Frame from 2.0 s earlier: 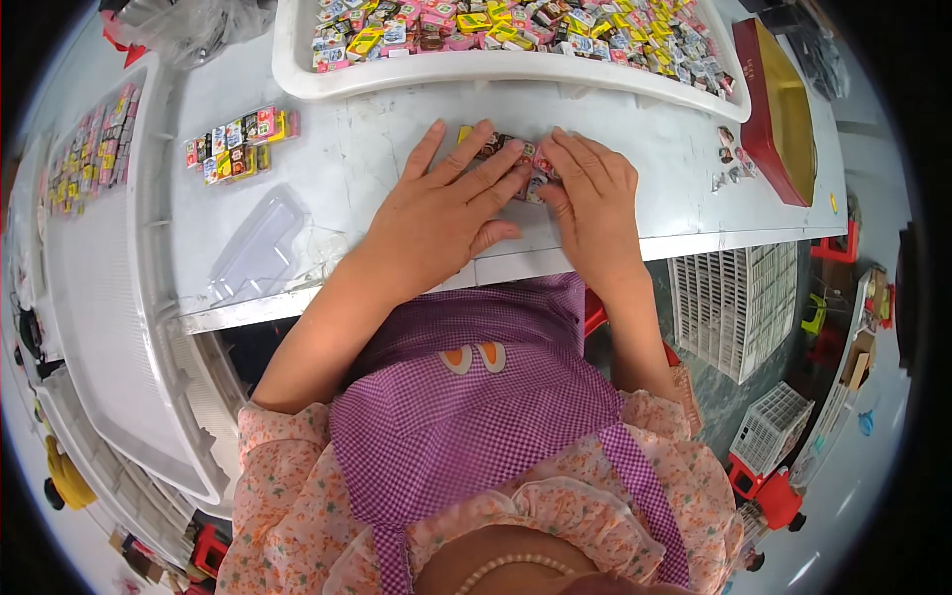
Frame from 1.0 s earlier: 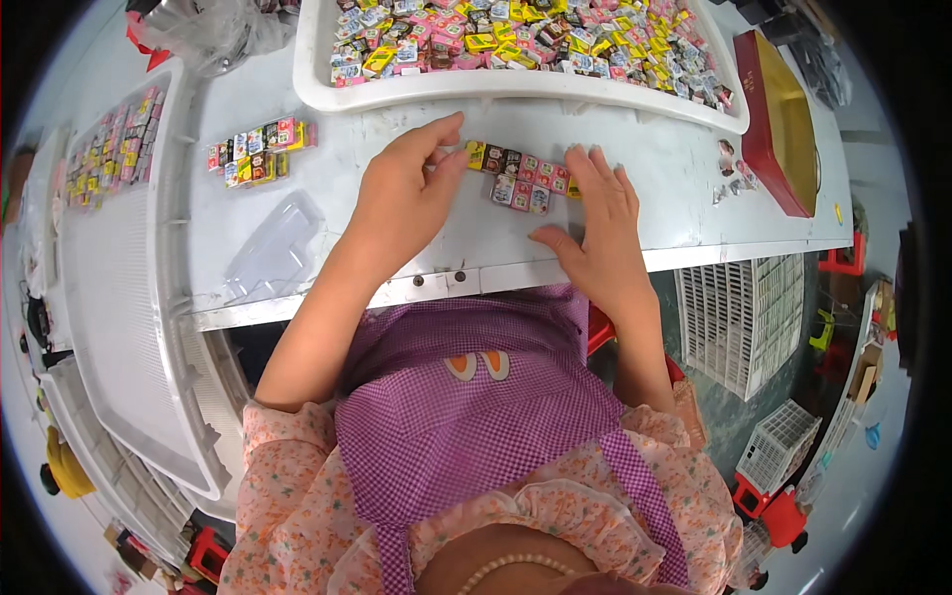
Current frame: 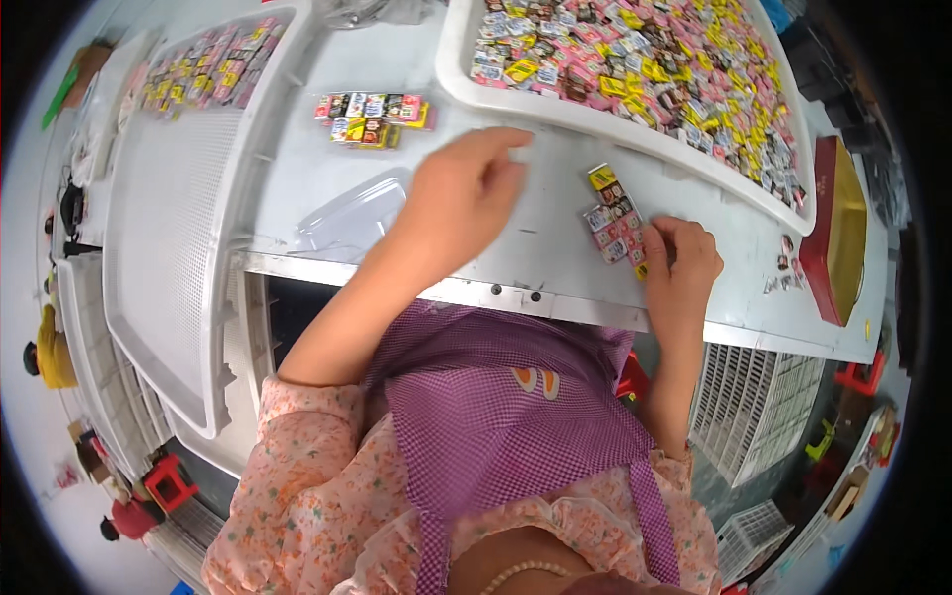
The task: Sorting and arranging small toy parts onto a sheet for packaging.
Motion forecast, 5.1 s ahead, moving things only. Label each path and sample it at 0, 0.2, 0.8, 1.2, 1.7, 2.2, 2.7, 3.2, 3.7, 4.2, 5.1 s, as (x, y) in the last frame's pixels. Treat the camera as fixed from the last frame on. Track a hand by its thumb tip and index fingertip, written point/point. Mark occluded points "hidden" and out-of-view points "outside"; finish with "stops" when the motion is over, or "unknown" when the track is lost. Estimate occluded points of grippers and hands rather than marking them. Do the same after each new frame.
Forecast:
filled blister pack of colorful pieces: (617, 222) (617, 222) (446, 139) (380, 94) (385, 104) (391, 104) (387, 110) (378, 122) (354, 133) (339, 130) (373, 127)
stack of filled blister packs: (370, 116) (370, 116) (370, 116) (370, 116) (370, 116) (375, 125) (375, 130) (380, 139) (361, 152) (349, 150) (390, 148)
left hand: (511, 175)/(517, 145) (354, 119)/(344, 85) (315, 116)/(317, 99) (281, 99)/(316, 98) (346, 104)/(332, 90) (335, 86)/(335, 92) (334, 82)/(346, 104) (331, 99)/(358, 97) (304, 140)/(323, 130) (292, 149)/(319, 138) (324, 148)/(357, 136)
right hand: (646, 234)/(656, 227) (646, 227)/(656, 235) (480, 119)/(489, 130) (386, 59)/(411, 63) (396, 80)/(413, 69) (452, 165)/(441, 113) (446, 161)/(443, 109) (435, 167)/(440, 112) (424, 176)/(427, 114) (425, 177)/(428, 133) (426, 158)/(411, 150)

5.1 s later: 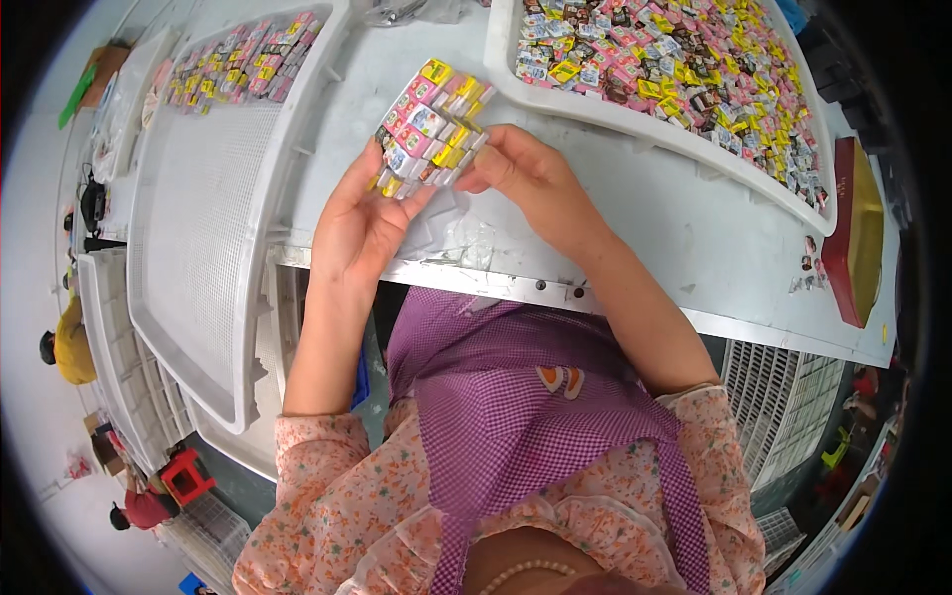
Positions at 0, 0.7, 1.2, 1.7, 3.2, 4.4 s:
filled blister pack of colorful pieces: (416, 125) (199, 148) (193, 173) (208, 188) (203, 184) (210, 191)
stack of filled blister packs: (439, 146) (208, 160) (201, 180) (214, 199) (208, 195) (214, 201)
left hand: (368, 144)/(399, 134) (177, 181)/(194, 165) (175, 187)/(185, 182) (184, 200)/(200, 192) (182, 187)/(188, 172) (191, 171)/(177, 149)
right hand: (472, 156)/(454, 149) (521, 124)/(483, 121) (534, 125)/(497, 119) (540, 134)/(503, 118) (532, 141)/(503, 121) (543, 145)/(508, 120)

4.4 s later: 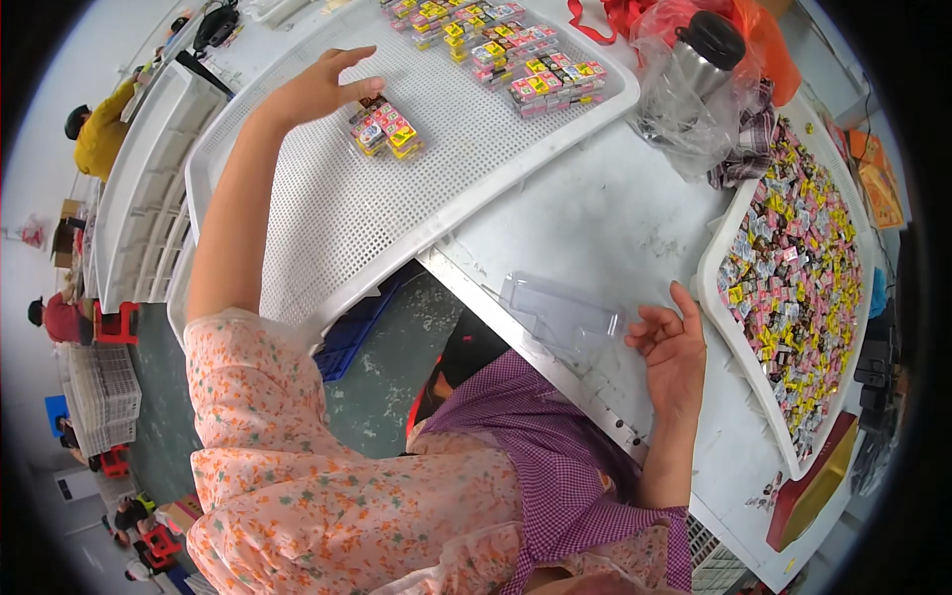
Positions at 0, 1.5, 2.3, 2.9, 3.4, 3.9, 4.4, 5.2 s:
filled blister pack of colorful pieces: (381, 123) (419, 131) (460, 139) (470, 136) (461, 142) (461, 142) (461, 142) (475, 135)
stack of filled blister packs: (382, 138) (426, 146) (466, 155) (475, 153) (466, 158) (466, 158) (466, 158) (481, 149)
left hand: (378, 89)/(373, 53) (402, 132)/(383, 128) (450, 122)/(431, 110) (440, 193)/(444, 123) (429, 195)/(428, 121) (494, 328)/(509, 278) (425, 190)/(415, 101) (449, 191)/(446, 108)

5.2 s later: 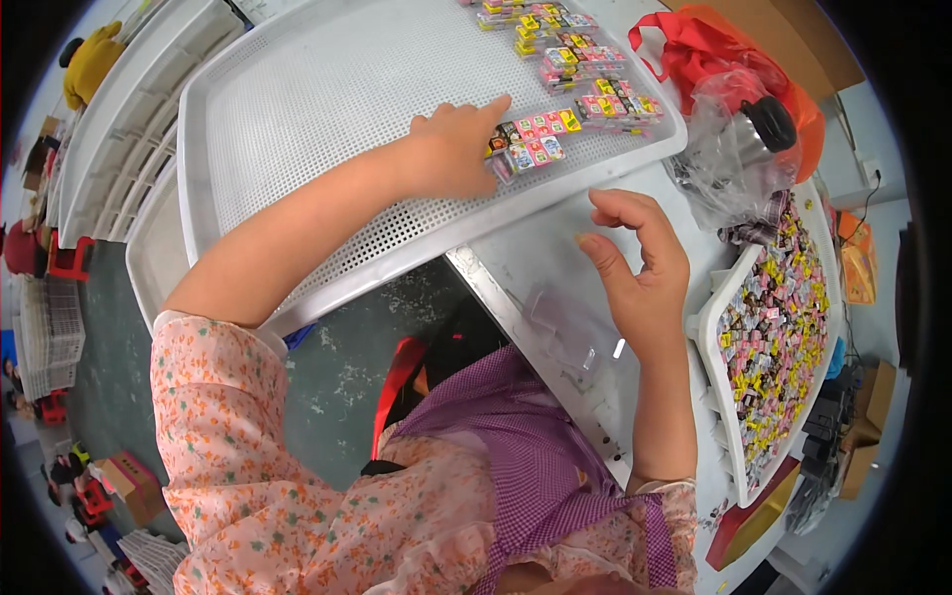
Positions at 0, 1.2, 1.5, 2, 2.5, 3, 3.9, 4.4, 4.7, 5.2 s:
filled blister pack of colorful pieces: (530, 135) (373, 19) (332, 18) (349, 19) (362, 2) (375, 1) outside outside outside outside
stack of filled blister packs: (533, 152) (381, 30) (339, 30) (352, 35) (363, 19) (376, 17) outside outside (425, 1) (431, 6)
left hand: (482, 184)/(498, 98) (351, 62)/(340, 24) (332, 57)/(299, 37) (339, 6)/(336, 37) (353, 29)/(323, 12) (359, 33)/outside (412, 9)/outside outside outside (545, 113)/(580, 65)
right hand: (579, 240)/(593, 196) (591, 251)/(602, 219) (634, 271)/(650, 248) (625, 273)/(635, 250) (625, 273)/(637, 253) (618, 277)/(630, 257) (621, 279)/(630, 261) (611, 282)/(619, 266) (612, 282)/(620, 267) (642, 262)/(635, 250)

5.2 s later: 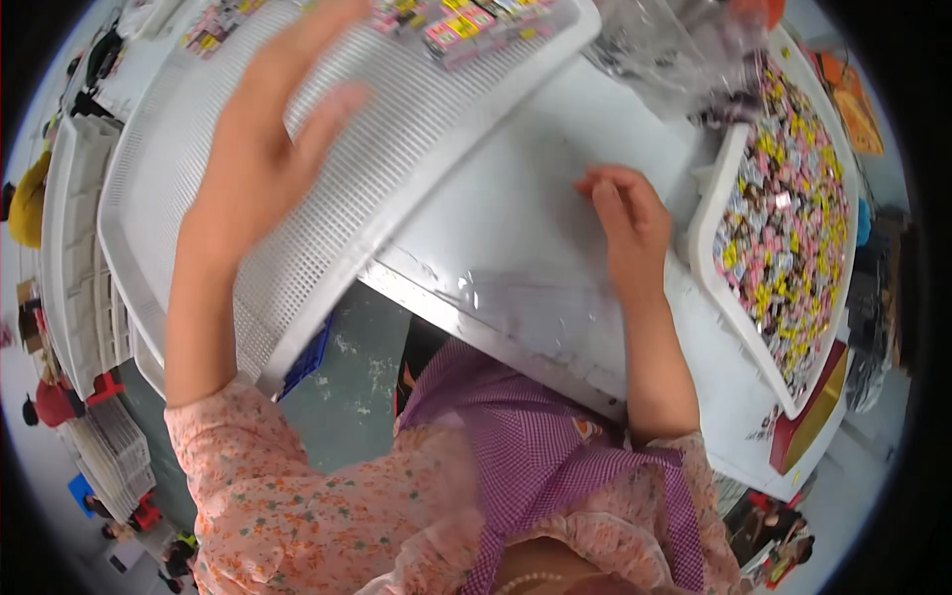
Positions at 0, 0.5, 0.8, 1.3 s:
left hand: (365, 88)/(377, 6) (460, 345)/(507, 280) (482, 331)/(512, 270) (477, 317)/(514, 253)
right hand: (598, 188)/(586, 174) (536, 304)/(544, 263) (560, 297)/(567, 280) (567, 288)/(577, 284)

